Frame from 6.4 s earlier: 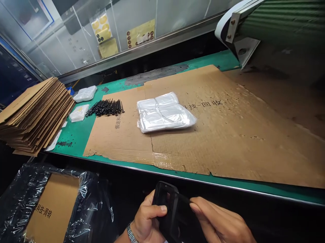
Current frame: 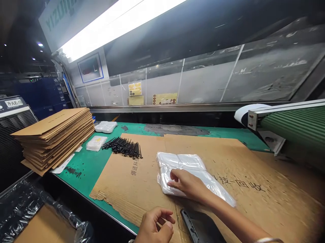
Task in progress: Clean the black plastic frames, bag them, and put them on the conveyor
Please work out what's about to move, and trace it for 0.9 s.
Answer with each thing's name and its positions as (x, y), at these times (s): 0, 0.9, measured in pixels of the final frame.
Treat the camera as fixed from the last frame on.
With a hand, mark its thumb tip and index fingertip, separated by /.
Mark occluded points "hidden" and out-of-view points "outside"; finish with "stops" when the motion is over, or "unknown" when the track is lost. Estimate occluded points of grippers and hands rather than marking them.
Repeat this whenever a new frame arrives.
left hand: (171, 222)/(170, 214) (186, 203)/(183, 185)

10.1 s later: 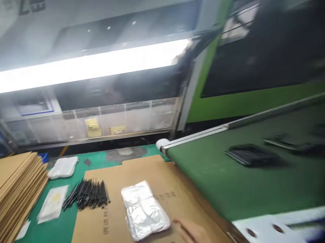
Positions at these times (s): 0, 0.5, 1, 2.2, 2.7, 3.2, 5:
black plastic frame: (251, 155) (257, 159) outside outside outside outside outside

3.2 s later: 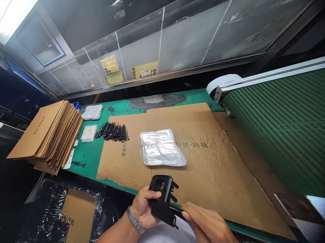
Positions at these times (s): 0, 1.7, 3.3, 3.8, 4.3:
black plastic frame: (162, 198) (166, 217) (152, 192) (153, 197) (140, 185)
thin black scraping stick: (177, 209) (179, 202) hidden (168, 179) (191, 185)
left hand: (162, 194)/(167, 190) (159, 205)/(172, 203) (154, 181)/(154, 172) (155, 189)/(156, 175) (146, 184)/(149, 183)
right hand: (183, 212)/(186, 226) (187, 203)/(188, 222) unknown

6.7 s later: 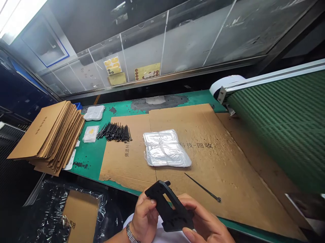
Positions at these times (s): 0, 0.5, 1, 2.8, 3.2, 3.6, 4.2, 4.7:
black plastic frame: (169, 207) (172, 212) (174, 204) (167, 202) (171, 187) stops
clear plastic bag: hidden hidden hidden hidden hidden (167, 154) (164, 153) (170, 162)
left hand: (156, 199)/(159, 193) (157, 201)/(161, 196) (160, 197)/(159, 184) (151, 188)/(152, 178) (149, 191)/(147, 182) (146, 191)/(146, 182) (147, 179)/(146, 176) (159, 153)/(152, 140)

